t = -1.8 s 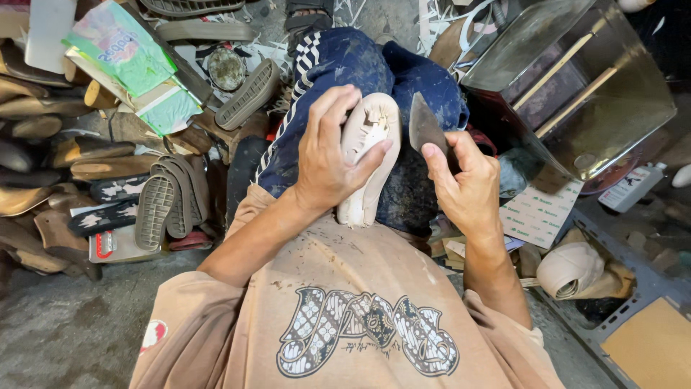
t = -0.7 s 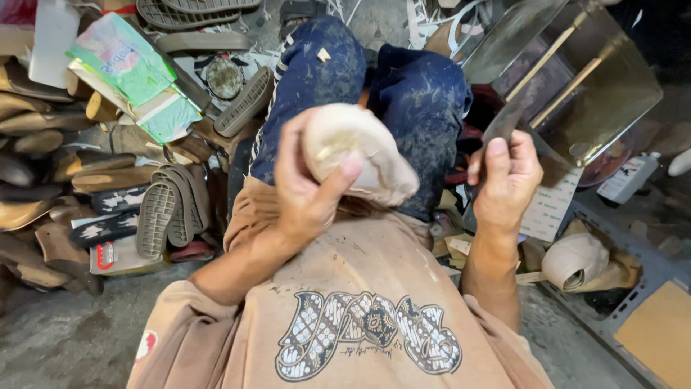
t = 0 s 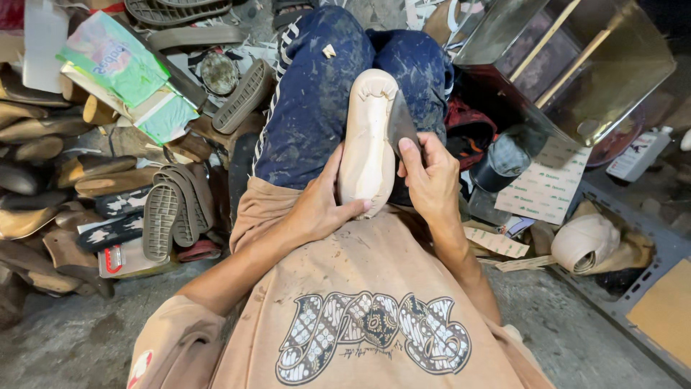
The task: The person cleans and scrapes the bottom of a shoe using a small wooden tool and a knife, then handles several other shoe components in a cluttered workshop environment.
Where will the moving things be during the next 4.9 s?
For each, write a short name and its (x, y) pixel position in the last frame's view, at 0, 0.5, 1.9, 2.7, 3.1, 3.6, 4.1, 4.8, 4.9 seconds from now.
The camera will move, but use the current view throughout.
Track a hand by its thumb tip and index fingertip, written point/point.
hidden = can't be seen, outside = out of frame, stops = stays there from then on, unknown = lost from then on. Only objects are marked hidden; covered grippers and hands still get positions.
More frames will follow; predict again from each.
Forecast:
dark-bladed knife: (403, 128) (405, 119) (392, 92) (434, 79) (430, 93) (400, 83) (391, 89) (382, 90) (383, 86)
left hand: (371, 209)/(345, 142) (375, 200)/(349, 138) (368, 209)/(347, 148) (354, 202)/(339, 152) (378, 104)/(378, 94) (357, 127)/(357, 115) (378, 155)/(350, 110) (400, 196)/(351, 127) (400, 196)/(352, 127)
right hand: (409, 145)/(403, 157) (409, 138)/(407, 149) (407, 109)/(420, 99) (445, 96)/(458, 92) (437, 110)/(436, 121) (412, 100)/(424, 107) (404, 100)/(422, 100) (396, 98)/(414, 80) (397, 99)/(412, 80)

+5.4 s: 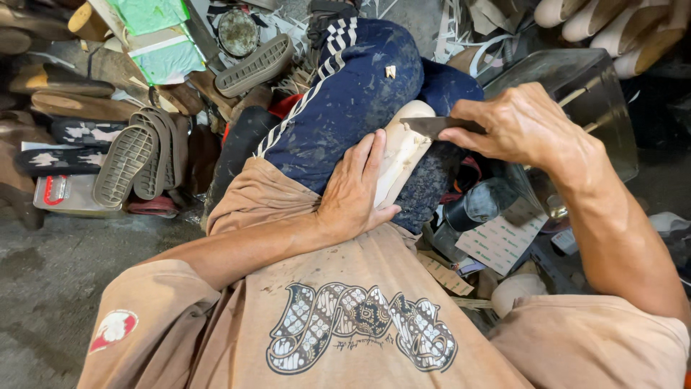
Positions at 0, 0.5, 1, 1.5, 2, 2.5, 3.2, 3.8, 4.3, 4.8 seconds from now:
cream shoe upper on a wooden last: (398, 159) (403, 149) (407, 141) (413, 136) (400, 140) (397, 133) (414, 151) (408, 144) (402, 151) (408, 146)
dark-bladed knife: (437, 126) (494, 109) hidden hidden hidden hidden hidden hidden hidden hidden
cobbler's hammer: hidden hidden outside (667, 123) (518, 211) (553, 216) outside (476, 233) (497, 162) (514, 143)
left hand: (397, 217)/(381, 141) (398, 212)/(383, 133) (400, 177)/(433, 115) (416, 167)/(436, 107) (411, 173)/(427, 114) (415, 171)/(421, 106) (420, 149)/(437, 67) (435, 155)/(459, 103) (434, 150)/(451, 95) (433, 149)/(454, 92)
right hand: (445, 135)/(462, 121) (495, 132)/(508, 133) outside outside (498, 199)/(497, 201) (506, 202)/(503, 197) (661, 136)/(668, 112) (462, 194)/(464, 179) (471, 150)/(479, 150) (492, 152)/(469, 187)

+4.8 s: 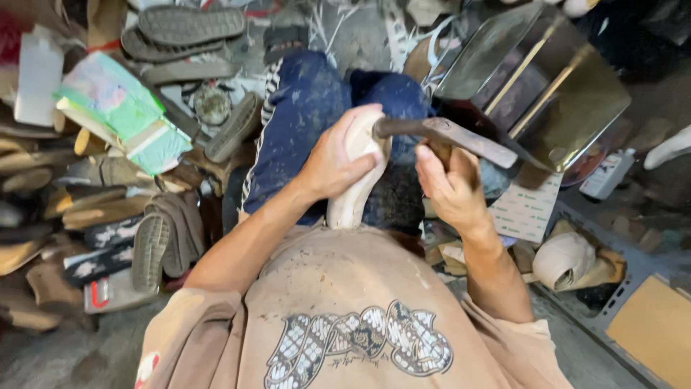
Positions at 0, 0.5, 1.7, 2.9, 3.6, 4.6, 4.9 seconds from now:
cream shoe upper on a wooden last: (358, 168) (357, 207) (394, 168) (342, 201) (300, 192) (352, 182) (417, 127)
cobbler's hammer: (445, 136) outside hidden hidden hidden hidden (654, 1)
tan rubber sole: (234, 126) (234, 126) (227, 133) (245, 217) (201, 227) (318, 218) (425, 172)
left hand: (381, 163)/(382, 109) (376, 224)/(388, 172) (233, 145)/(232, 134) (205, 231)/(219, 120) (253, 265)/(202, 137) (275, 194)/(273, 153) (337, 173)/(381, 182)
right hand: (427, 151)/(420, 187) outside (404, 207)/(424, 166) (346, 258)/(370, 196) (313, 250)/(335, 190) (383, 233)/(387, 205) (378, 164)/(445, 132)

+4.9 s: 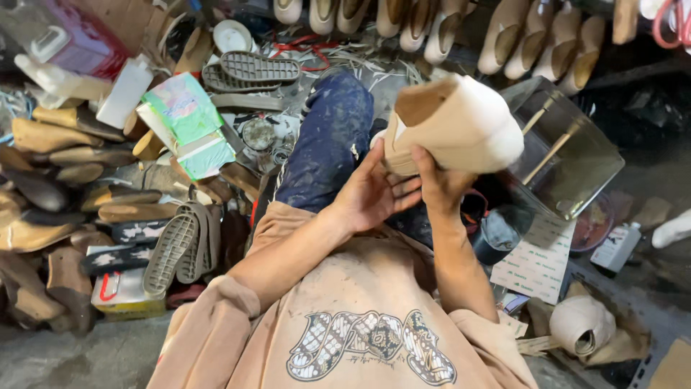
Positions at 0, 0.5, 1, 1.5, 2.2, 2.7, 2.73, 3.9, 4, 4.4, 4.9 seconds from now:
cream shoe upper on a wooden last: (448, 121) (419, 121) (427, 107) (432, 131) (373, 151) (345, 185) (344, 186) (398, 168) (399, 165) (398, 164) (404, 178)
tan rubber sole: (453, 157) (457, 123) (463, 105) (461, 133) (384, 160) (347, 211) (346, 211) (403, 219) (405, 215) (405, 212) (409, 230)
left hand: (381, 145)/(414, 166) (425, 131)/(414, 90) (440, 132)/(426, 89) (438, 164)/(440, 112) (390, 208)/(370, 136) (319, 235)/(318, 179) (319, 235)/(318, 180) (397, 233)/(393, 205) (397, 227)/(393, 202) (394, 221)/(390, 207) (408, 241)/(385, 180)
right hand: (410, 159)/(469, 134) (429, 159)/(465, 88) (466, 109)/(455, 86) (490, 84)/(432, 76) (431, 160)/(414, 120) (351, 222)/(357, 173) (351, 222)/(358, 172) (403, 232)/(433, 213) (402, 228)/(431, 208) (407, 227)/(427, 203) (415, 250)/(455, 183)

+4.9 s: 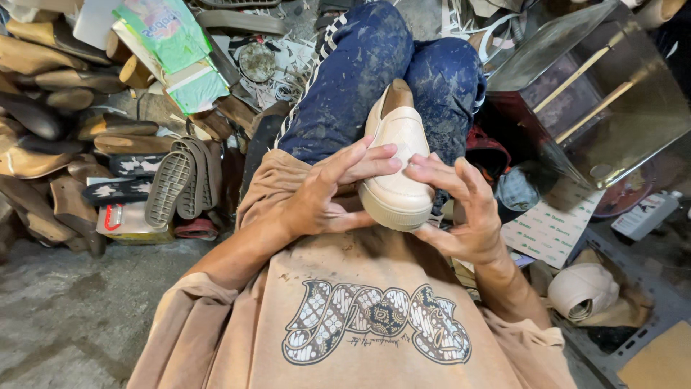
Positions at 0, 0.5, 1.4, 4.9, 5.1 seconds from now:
cream shoe upper on a wooden last: (397, 149) (403, 149) (404, 150) (402, 148) (404, 136)
tan rubber sole: (395, 215) (402, 219) (396, 215) (392, 233) (392, 221)
thin yellow stick: hidden hidden hidden outside (457, 328)
left hand: (394, 225)/(368, 155) (399, 229)/(390, 182) (387, 213)/(375, 162) (379, 216)/(392, 211) (381, 208)/(409, 190)
right hand: (403, 234)/(461, 161) (411, 227)/(446, 221) (401, 229)/(495, 170) outside (440, 357)/(437, 326)

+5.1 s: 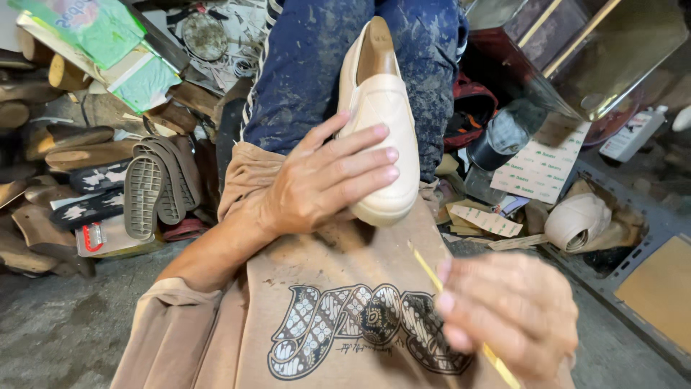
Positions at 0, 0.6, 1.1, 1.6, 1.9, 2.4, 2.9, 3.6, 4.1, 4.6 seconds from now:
cream shoe upper on a wooden last: (379, 117) (377, 115) (370, 112) (350, 107) (336, 102) (315, 90) (293, 89) (292, 93) (299, 91) (298, 91)
tan rubber sole: (380, 216) (375, 203) (365, 202) (341, 192) (339, 177) (327, 139) (305, 134) stops
thin yellow stick: (464, 316) (449, 243) (453, 234) (410, 223) (401, 201) (380, 217) (327, 285) (334, 163) (344, 150) (355, 308)
left hand: (366, 204)/(394, 178) (370, 217)/(387, 160) (363, 214)/(375, 158) (338, 218)/(335, 153) (329, 208)/(312, 149) (293, 188)/(261, 133) (260, 183)/(226, 136) (266, 177)/(230, 139) (263, 174)/(227, 136) (248, 175)/(219, 129)
right hand: (451, 349)/(443, 316) (450, 255)/(432, 235) (458, 246)/(433, 226) (411, 234)/(389, 217) (398, 215)/(373, 194) (372, 236)/(354, 212) (331, 316)/(332, 291) (328, 173)/(312, 161) (343, 156)/(327, 145) (363, 340)/(363, 320)

